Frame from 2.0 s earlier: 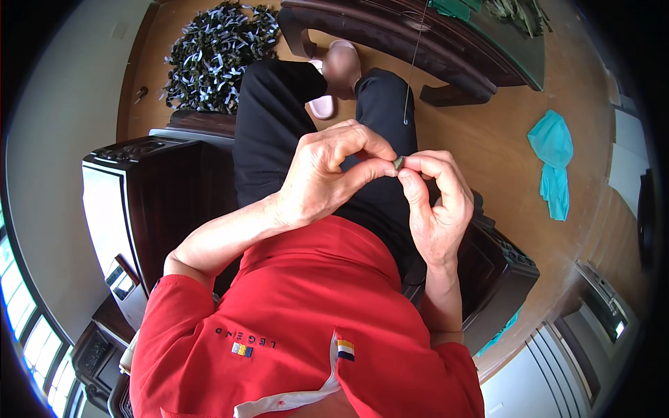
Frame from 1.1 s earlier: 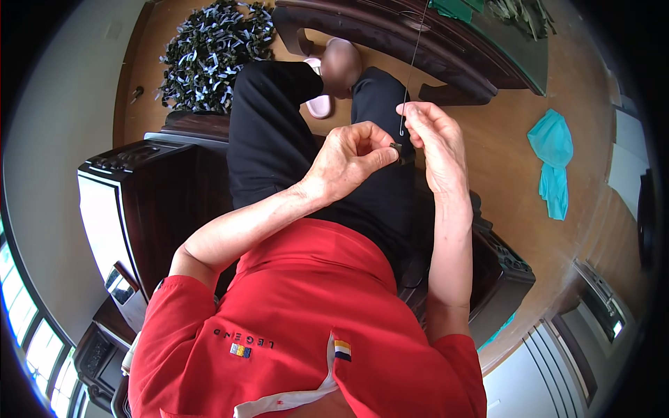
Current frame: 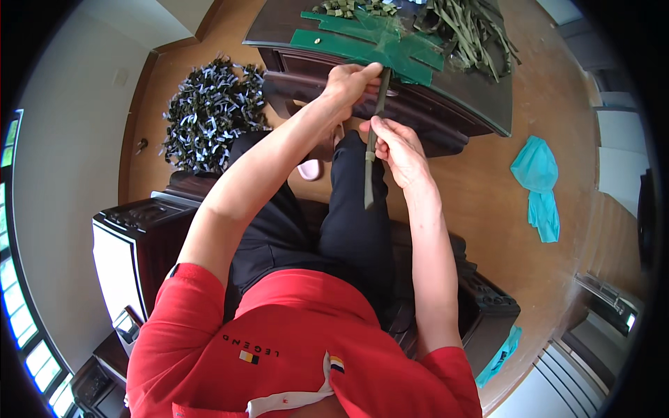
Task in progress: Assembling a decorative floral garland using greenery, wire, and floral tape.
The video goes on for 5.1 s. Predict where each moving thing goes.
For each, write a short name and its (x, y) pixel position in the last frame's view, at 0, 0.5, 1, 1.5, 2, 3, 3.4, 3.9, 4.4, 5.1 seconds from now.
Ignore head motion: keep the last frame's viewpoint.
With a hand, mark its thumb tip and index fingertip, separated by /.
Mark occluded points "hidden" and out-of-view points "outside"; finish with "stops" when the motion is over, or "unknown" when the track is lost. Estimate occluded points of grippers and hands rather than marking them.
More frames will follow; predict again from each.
olive green fabric strip: (373, 134) (365, 164) (367, 154) (375, 117) (378, 107) (385, 111) (391, 104) (414, 119) (413, 114) (367, 114)
pale blue-white ribbon: hidden hidden hidden hidden hidden outside (492, 144) (415, 178) (408, 158) (401, 194)
left hand: (373, 69)/(375, 81) (377, 112)/(376, 124) (375, 118)/(372, 134) (375, 135)/(369, 154) (373, 157)/(374, 170) (380, 166)/(377, 178) (382, 152)/(384, 159) (396, 146)/(396, 160) (397, 146)/(407, 158) (357, 148)/(366, 157)
right hand: (377, 119)/(367, 127) (368, 139)/(361, 159) (369, 161)/(365, 175) (372, 154)/(364, 164) (404, 108)/(401, 120) outside (518, 168)/(521, 166) (419, 186)/(423, 186) (403, 170)/(407, 162) (417, 179)/(412, 179)

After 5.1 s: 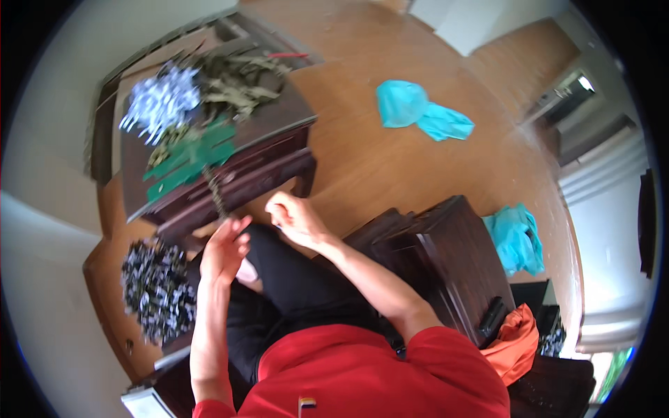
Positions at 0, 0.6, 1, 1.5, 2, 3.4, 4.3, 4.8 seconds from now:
olive green fabric strip: (216, 194) (223, 186) (223, 185) (221, 187) (226, 169) (233, 205) stops
pale blue-white ribbon: (274, 224) (288, 246) (284, 238) (259, 234) (253, 230) (283, 270) (268, 241) (268, 245)
left hand: (229, 220)/(238, 221) (239, 215)/(248, 219) (239, 211)/(248, 215) (238, 213)/(248, 218) (241, 202)/(251, 208) (263, 259)/(263, 258) (256, 240)/(259, 250) (259, 242)/(260, 250)
right hand: (278, 205)/(277, 208) (268, 226)/(265, 229) (270, 223)/(267, 230) (262, 234)/(260, 237) (255, 232)/(255, 237) (267, 248)/(269, 252) stops

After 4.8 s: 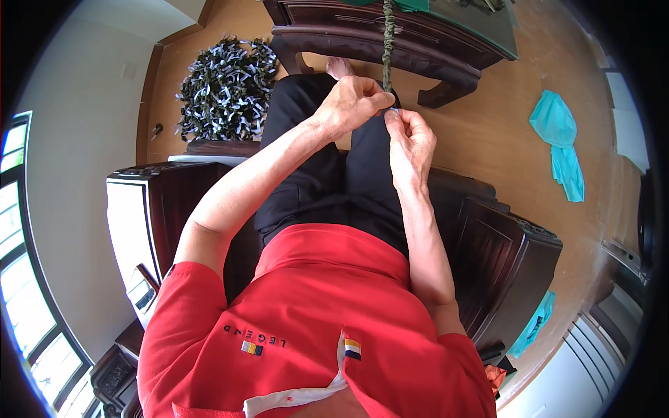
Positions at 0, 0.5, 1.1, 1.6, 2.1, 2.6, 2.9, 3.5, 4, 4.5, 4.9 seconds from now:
olive green fabric strip: (388, 47) (410, 24) (410, 80) (406, 149) (412, 215) (396, 208) (389, 215) (356, 157) (359, 155) (364, 153) (368, 151)
pale blue-white ribbon: (394, 111) (402, 148) (410, 193) (406, 176) (401, 157) (395, 134) (398, 151) (376, 119) (366, 126) (352, 107) (381, 125)
thin hooked metal wire: hidden hidden hidden hidden (400, 61) (400, 61) (400, 61) (372, 57) (369, 56) (395, 50) (395, 50)
left hand: (387, 100)/(380, 110) (411, 88)/(401, 102) (406, 175)/(402, 187) (413, 212)/(415, 229) (430, 226)/(423, 244) (392, 203)/(395, 223) (368, 158)/(385, 175) (370, 122)/(374, 130) (363, 117)/(367, 127) (350, 96)/(354, 104) (374, 122)/(376, 138)
right hand: (389, 115)/(386, 117) (407, 107)/(407, 107) (406, 211)/(395, 215) (403, 283)/(396, 290) (407, 304)/(408, 311) (413, 215)/(412, 224) (402, 212)/(387, 211) (375, 140)/(388, 145) (369, 87)/(373, 99) (412, 96)/(409, 99) (383, 134)/(383, 127)

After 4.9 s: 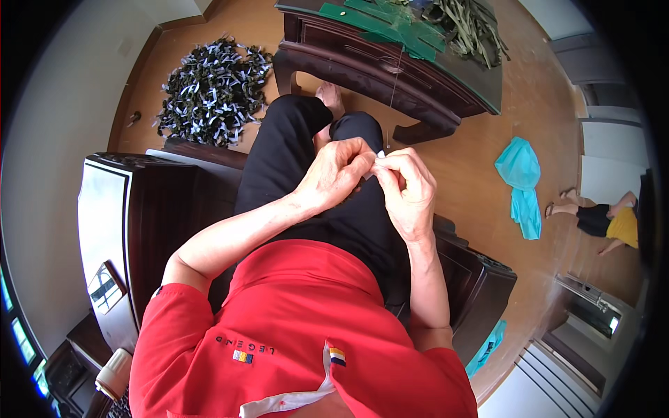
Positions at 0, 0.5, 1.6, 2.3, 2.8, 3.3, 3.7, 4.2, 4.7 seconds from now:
olive green fabric strip: hidden hidden (501, 37) (417, 173) (459, 182) (450, 152) (442, 129) (431, 103) (413, 101)
left hand: (370, 157)/(369, 171) (388, 176)/(381, 174) (254, 26)/(258, 14) (433, 92)/(439, 106) (443, 198)/(445, 197) (415, 150)/(430, 151) (422, 125)/(430, 122) (362, 10)/(359, 8) outside
right hand: (378, 169)/(379, 163) (396, 165)/(404, 165) (503, 52)/(505, 53) (426, 239)/(423, 232) (481, 159)/(471, 155) (433, 165)/(430, 169) (436, 141)/(444, 136) (436, 113)/(436, 111) (417, 107)/(417, 103)

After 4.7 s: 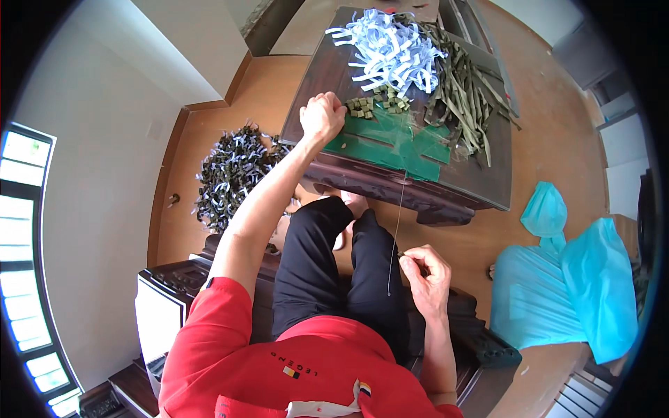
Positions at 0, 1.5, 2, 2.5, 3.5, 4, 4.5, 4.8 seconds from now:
olive green fabric strip: (402, 256) (405, 311) (397, 304) (390, 300) (375, 305) (377, 307) (385, 313) (381, 299)
left hand: (339, 109)/(336, 107) (392, 314)/(402, 304) (387, 309)/(398, 301) (382, 304)/(390, 298) (372, 318)/(371, 313) (371, 315)/(373, 309) (380, 318)/(378, 314) (378, 306)/(374, 304)
right hand: (406, 261)/(405, 259) (408, 316)/(410, 320) (401, 311)/(403, 307) (397, 309)/(401, 306) (370, 319)/(369, 317) (381, 316)/(384, 308) (383, 321)/(388, 314) (400, 282)/(400, 277)

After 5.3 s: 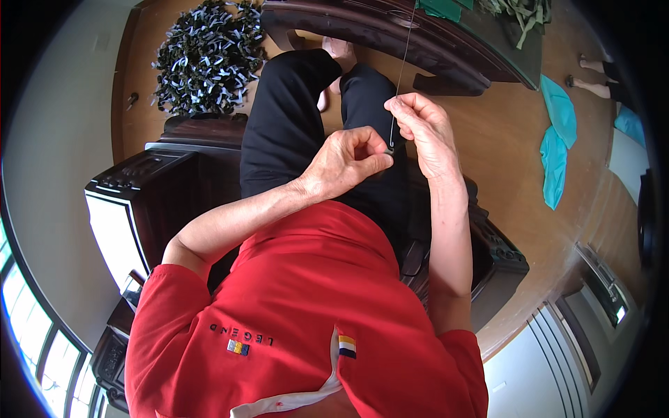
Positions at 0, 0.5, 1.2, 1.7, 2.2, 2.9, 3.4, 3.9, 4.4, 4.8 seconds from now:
olive green fabric strip: (389, 153) (418, 95) (442, 72) (413, 63) (428, 76) (430, 81) (417, 51) (407, 34) (411, 45) (413, 39)
thin hooked metal wire: (402, 71) hidden hidden hidden hidden hidden hidden (394, 120) (398, 133) (401, 128)
left hand: (386, 164)/(379, 162) (418, 48)/(413, 53) (451, 20)/(436, 36) (410, 53)/(410, 68) (414, 46)/(408, 63) (427, 94)/(424, 106) (420, 110)/(421, 127) (401, 82)/(396, 99) (411, 93)/(403, 111) (410, 86)/(406, 104)
right hand: (392, 105)/(389, 110) (430, 90)/(418, 97) (437, 26)/(427, 33) (445, 28)/(434, 33) (416, 64)/(404, 74) (431, 75)/(418, 87) (421, 70)/(410, 80) outside unknown

